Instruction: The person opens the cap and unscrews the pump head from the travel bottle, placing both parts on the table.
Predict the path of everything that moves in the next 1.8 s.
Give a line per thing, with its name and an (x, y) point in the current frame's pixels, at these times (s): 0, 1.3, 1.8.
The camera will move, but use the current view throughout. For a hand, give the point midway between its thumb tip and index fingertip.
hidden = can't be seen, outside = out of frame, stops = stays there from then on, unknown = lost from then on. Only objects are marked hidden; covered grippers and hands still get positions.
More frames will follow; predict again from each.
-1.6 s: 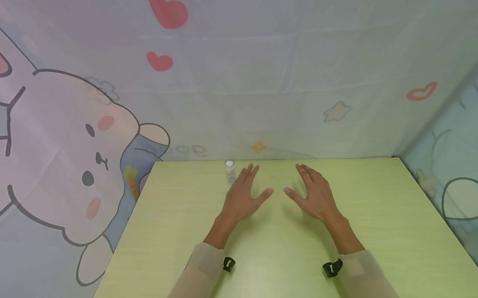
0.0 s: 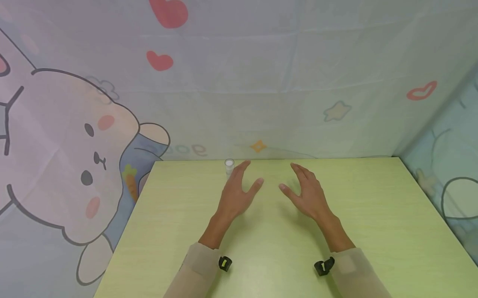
left hand: (253, 168) (234, 168) (227, 169)

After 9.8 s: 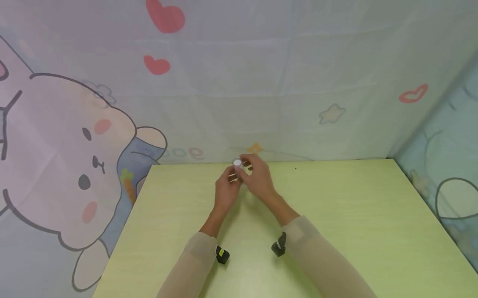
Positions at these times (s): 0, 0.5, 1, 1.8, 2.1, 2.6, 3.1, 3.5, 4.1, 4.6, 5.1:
small travel bottle with white pump: (238, 173) (249, 174) (258, 176) (270, 182) (272, 183) (276, 186) (276, 188) stops
clear plastic cap: (238, 164) (248, 165) (257, 167) (270, 173) (273, 175) (276, 177) stops
left hand: (240, 170) (250, 171) (258, 174) (269, 180) (271, 181) (274, 183) (274, 185) stops
right hand: (237, 162) (245, 162) (255, 165) (267, 169) (269, 172) (274, 175) stops

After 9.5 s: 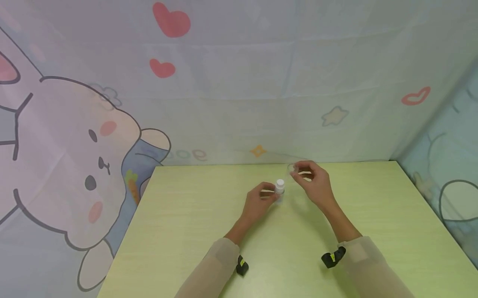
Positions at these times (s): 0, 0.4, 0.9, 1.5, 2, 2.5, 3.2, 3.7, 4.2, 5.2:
clear plastic cap: (292, 169) (295, 170) (298, 172) (299, 174) (298, 177) (296, 182) (296, 187) (295, 190) (294, 191) (293, 194)
right hand: (289, 168) (291, 168) (294, 169) (295, 172) (294, 176) (292, 179) (291, 184) (291, 186) (290, 188) (289, 190)

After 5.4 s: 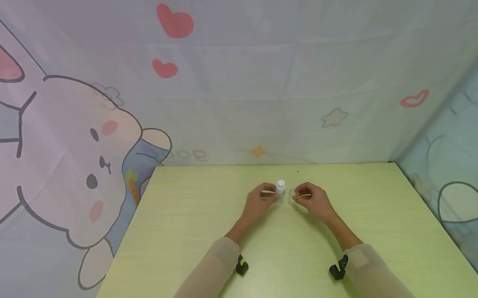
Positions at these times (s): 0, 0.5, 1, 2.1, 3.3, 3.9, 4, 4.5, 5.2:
right hand: (289, 191) (288, 192) (288, 193) (288, 192) (286, 187) (284, 184) (284, 184) (282, 184) (278, 184)

